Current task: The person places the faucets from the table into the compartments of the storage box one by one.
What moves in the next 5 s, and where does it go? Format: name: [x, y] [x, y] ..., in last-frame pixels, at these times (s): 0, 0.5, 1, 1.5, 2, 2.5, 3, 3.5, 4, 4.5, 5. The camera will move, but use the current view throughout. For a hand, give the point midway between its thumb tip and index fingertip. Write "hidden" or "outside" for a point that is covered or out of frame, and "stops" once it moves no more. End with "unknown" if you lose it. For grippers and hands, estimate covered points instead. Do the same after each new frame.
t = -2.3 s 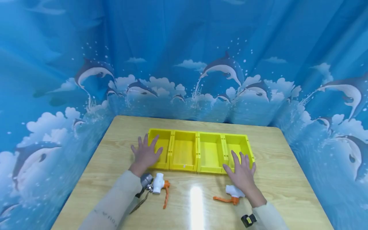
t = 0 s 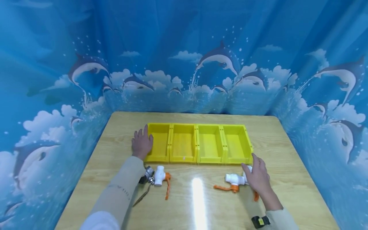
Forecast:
right hand: [249, 159] [254, 163] [251, 168] [250, 170] stops

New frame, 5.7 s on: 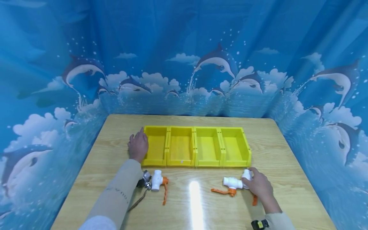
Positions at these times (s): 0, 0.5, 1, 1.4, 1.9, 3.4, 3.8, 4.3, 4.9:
white plastic faucet with orange handle: [247, 176] [247, 177] [247, 177] [246, 177] [247, 177] [246, 171] [246, 169] [244, 166] [244, 164]
right hand: [247, 175] [245, 175] [246, 176] [245, 176] [246, 175] [245, 169] [245, 167] [243, 165] [242, 163]

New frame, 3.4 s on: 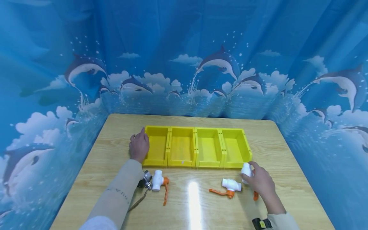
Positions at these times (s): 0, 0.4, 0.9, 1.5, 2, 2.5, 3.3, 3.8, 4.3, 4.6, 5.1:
white plastic faucet with orange handle: [247, 172] [247, 170] [245, 167] [245, 165] [243, 163] [243, 161] [241, 158] [241, 157] [239, 156] stops
right hand: [246, 170] [246, 168] [244, 166] [243, 164] [241, 162] [241, 159] [239, 156] [240, 155] [238, 154] stops

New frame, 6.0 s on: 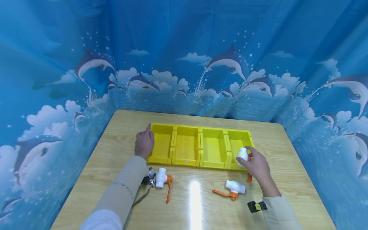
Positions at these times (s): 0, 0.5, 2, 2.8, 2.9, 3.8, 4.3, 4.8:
white plastic faucet with orange handle: [243, 156] [243, 156] [238, 154] [238, 153] [238, 152] stops
right hand: [242, 154] [241, 154] [237, 153] [237, 151] [237, 151] [236, 148] stops

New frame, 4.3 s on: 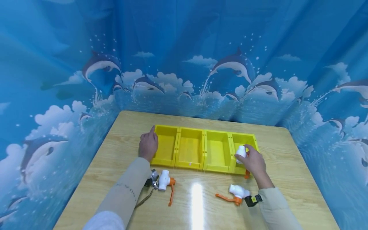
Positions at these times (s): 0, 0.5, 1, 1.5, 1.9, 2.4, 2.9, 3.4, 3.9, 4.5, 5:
white plastic faucet with orange handle: [241, 153] [242, 153] [241, 152] [240, 151] [241, 149] [240, 148] stops
right hand: [241, 152] [240, 151] [240, 150] [240, 149] [240, 148] [240, 147] stops

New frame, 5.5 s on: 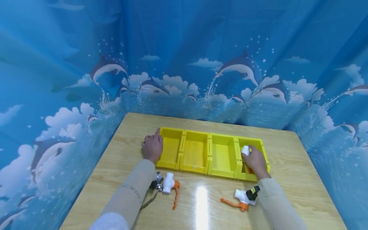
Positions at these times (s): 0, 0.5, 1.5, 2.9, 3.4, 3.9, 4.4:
right hand: [246, 151] [243, 151] [244, 151] [244, 149] [244, 152] [240, 157] [237, 162]

